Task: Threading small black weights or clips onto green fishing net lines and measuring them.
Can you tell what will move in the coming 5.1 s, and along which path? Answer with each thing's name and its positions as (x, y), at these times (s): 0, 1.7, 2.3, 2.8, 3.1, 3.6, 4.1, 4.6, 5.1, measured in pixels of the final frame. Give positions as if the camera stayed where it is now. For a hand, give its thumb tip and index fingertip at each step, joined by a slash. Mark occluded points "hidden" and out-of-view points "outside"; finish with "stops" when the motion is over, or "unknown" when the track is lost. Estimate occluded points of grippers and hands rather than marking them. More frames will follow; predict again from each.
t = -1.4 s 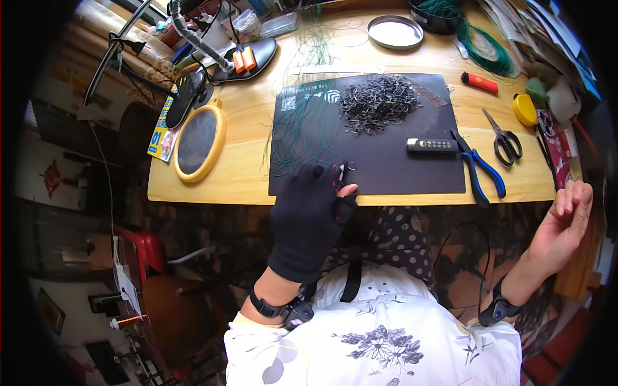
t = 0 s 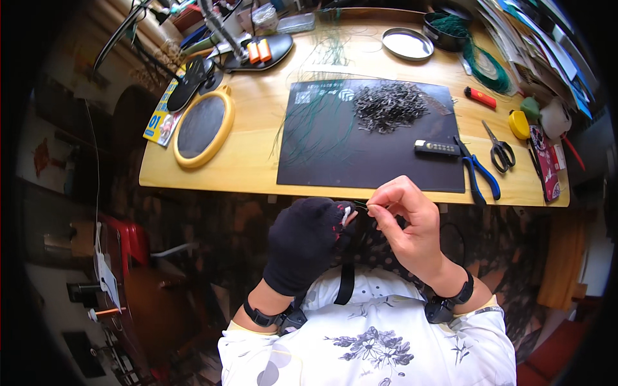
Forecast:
small metal fishing hook: (355, 205) (317, 224) (324, 229) (327, 225) (327, 228) (340, 233) (345, 216) (332, 231) (330, 233)
strand of green fishing line: (364, 205) (326, 228) (327, 227) (332, 225) (330, 226) (312, 222) (345, 234) (334, 235) (332, 235)
left hand: (345, 221)/(342, 209) (309, 240)/(305, 232) (314, 247)/(311, 236) (330, 246)/(315, 223) (326, 236)/(320, 225) (277, 219)/(272, 214) (295, 237)/(296, 229) (328, 236)/(322, 229) (329, 238)/(322, 230)
right hand: (375, 207)/(377, 204) (334, 232)/(344, 233) (333, 228)/(334, 225) (334, 223)/(336, 223) (333, 226)/(335, 225) (348, 229)/(352, 227) (351, 215)/(352, 217) (336, 227)/(340, 230) (335, 232)/(338, 235)

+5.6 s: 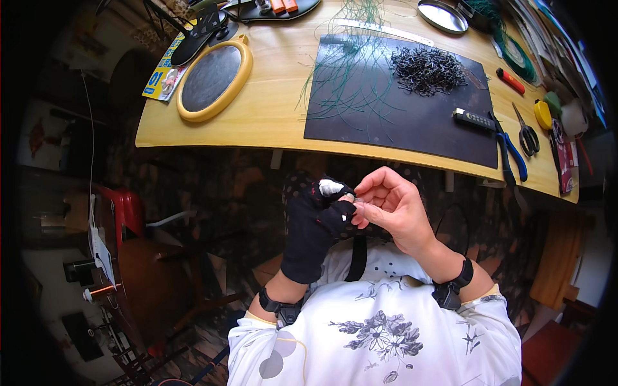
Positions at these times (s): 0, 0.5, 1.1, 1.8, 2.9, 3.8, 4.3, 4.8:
small metal fishing hook: (354, 200) (354, 198) (354, 199) (363, 193) hidden (376, 186) (372, 198) (368, 204)
strand of green fishing line: (356, 199) (355, 198) (356, 199) (364, 193) hidden (375, 189) (369, 199) (369, 201)
left hand: (352, 200)/(350, 201) (353, 201)/(349, 199) (354, 206)/(347, 200) (361, 214)/(353, 193) (361, 221)/(365, 197) (371, 218)/(371, 203) (368, 210)/(363, 190) (363, 212)/(360, 197)
right hand: (358, 202)/(361, 196) (360, 198)/(362, 197) (361, 197)/(359, 198) (367, 193)/(370, 196) (371, 197)/(375, 198) (382, 189)/(389, 188) (378, 195)/(380, 197) (374, 200)/(377, 203)

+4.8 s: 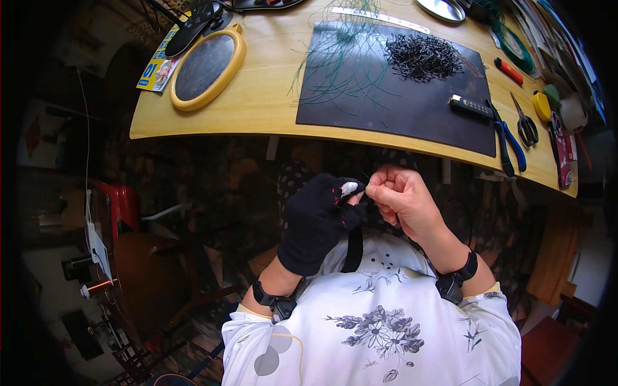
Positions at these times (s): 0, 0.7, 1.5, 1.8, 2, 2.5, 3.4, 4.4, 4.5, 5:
small metal fishing hook: (363, 192) (361, 193) (353, 203) (358, 201) (354, 195) (353, 189) (362, 180) (356, 189) stops
strand of green fishing line: (364, 189) (361, 188) (349, 194) (349, 190) (355, 191) (355, 183) (359, 176) (357, 176) (349, 187) (350, 171)
left hand: (357, 200)/(354, 185) (356, 204)/(351, 185) (332, 189)/(343, 169) (337, 185)/(347, 184) (340, 194)/(351, 187) (342, 195)/(353, 182) (342, 193)/(348, 170) (334, 179)/(347, 169) (335, 179)/(347, 176) (334, 183)/(342, 167)
right hand: (369, 188)/(371, 191) (366, 191)/(367, 192) (365, 195)/(371, 192) (364, 196)/(367, 197) (363, 192)/(368, 191) (365, 186)/(371, 182) (370, 180)/(376, 177) (365, 187)/(371, 183) stops

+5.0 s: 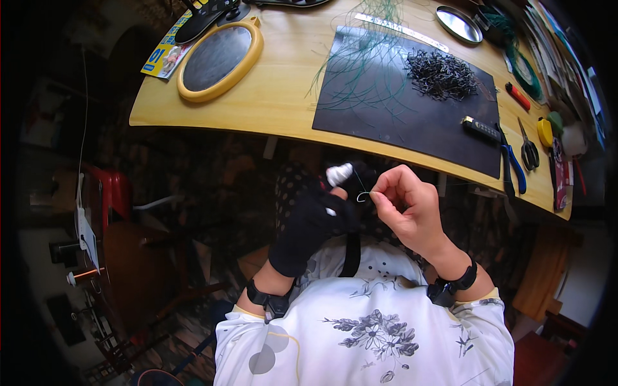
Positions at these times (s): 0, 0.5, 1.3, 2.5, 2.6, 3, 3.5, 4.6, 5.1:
strand of green fishing line: (359, 180) (351, 181) (367, 182) (359, 195) (356, 187) (357, 181) (360, 189) (360, 186) (356, 184)
left hand: (343, 191)/(351, 175) (331, 190)/(354, 170) (356, 209)/(357, 181) (339, 183)/(348, 182) (337, 185)/(344, 179) (333, 187)/(343, 168) (334, 198)/(352, 175) (352, 202)/(349, 163) (357, 201)/(348, 167)
right hand: (373, 196)/(380, 194) (375, 187)/(382, 184) (374, 191)/(381, 189) (376, 197)/(383, 194) (375, 197)/(383, 193) (375, 198)/(383, 194) (377, 196)/(383, 191) (380, 202)/(387, 199) (384, 202)/(384, 199)

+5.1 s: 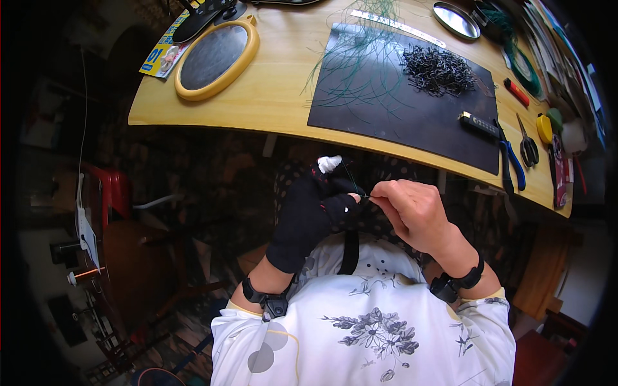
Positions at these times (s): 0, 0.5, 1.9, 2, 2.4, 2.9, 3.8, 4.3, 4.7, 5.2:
small metal fishing hook: (364, 198) (334, 187) (358, 198) (359, 199) (356, 194) (361, 207) (370, 191) (372, 198) (370, 205) (372, 204)
strand of green fishing line: (352, 180) (398, 182) (366, 200) (365, 201) (362, 196) (365, 208) (363, 186) (367, 196) (366, 204) (368, 202)
left hand: (354, 198)/(344, 164) (324, 190)/(309, 168) (347, 200)/(338, 185) (347, 201)/(339, 186) (345, 196)/(339, 187) (353, 208)/(349, 180) (341, 187)/(355, 191) (362, 202)/(362, 194) (362, 204)/(360, 201) (361, 207)/(358, 201)
right hand: (381, 198)/(381, 196) (462, 179)/(463, 180) (388, 181)/(375, 198) (386, 180)/(374, 196) (382, 180)/(372, 190) (386, 209)/(382, 199) (378, 200)/(382, 195) (381, 200)/(384, 196) (379, 206)/(382, 202) (379, 208)/(385, 205)

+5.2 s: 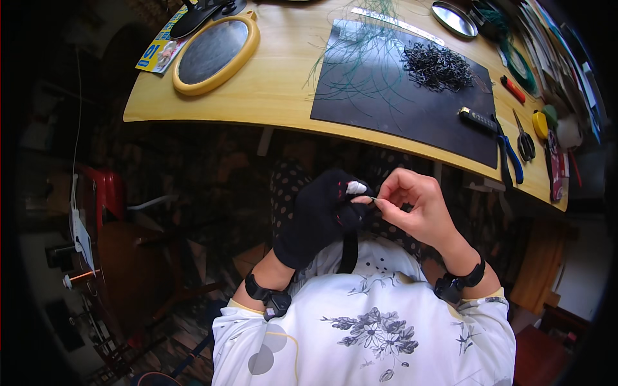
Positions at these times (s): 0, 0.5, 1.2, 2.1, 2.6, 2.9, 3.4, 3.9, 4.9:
small metal fishing hook: (374, 199) (367, 202) (374, 204) (370, 187) (364, 186) (363, 185) (359, 186) (353, 201) (350, 208)
strand of green fishing line: (369, 197) (360, 200) (370, 203) (366, 189) (359, 189) (359, 189) (355, 189) (349, 201) (332, 194)
blue-handled pliers: (503, 142) (503, 142) (503, 142) (520, 142) (402, 188) (398, 187) (394, 188) (389, 201) (377, 210)
left hand: (362, 202)/(359, 196) (345, 182)/(354, 194) (357, 192)/(357, 192) (358, 192)/(358, 197) (353, 193)/(352, 194) (354, 192)/(352, 192) (356, 196)/(353, 195) (347, 207)/(345, 198) (313, 181)/(312, 203)
right hand: (380, 203)/(386, 199) (379, 206)/(381, 201) (388, 208)/(391, 203) (515, 153)/(520, 160) (411, 203)/(412, 192) (408, 203)/(408, 191) (401, 204)/(403, 193) (384, 221)/(405, 214) (374, 224)/(393, 218)

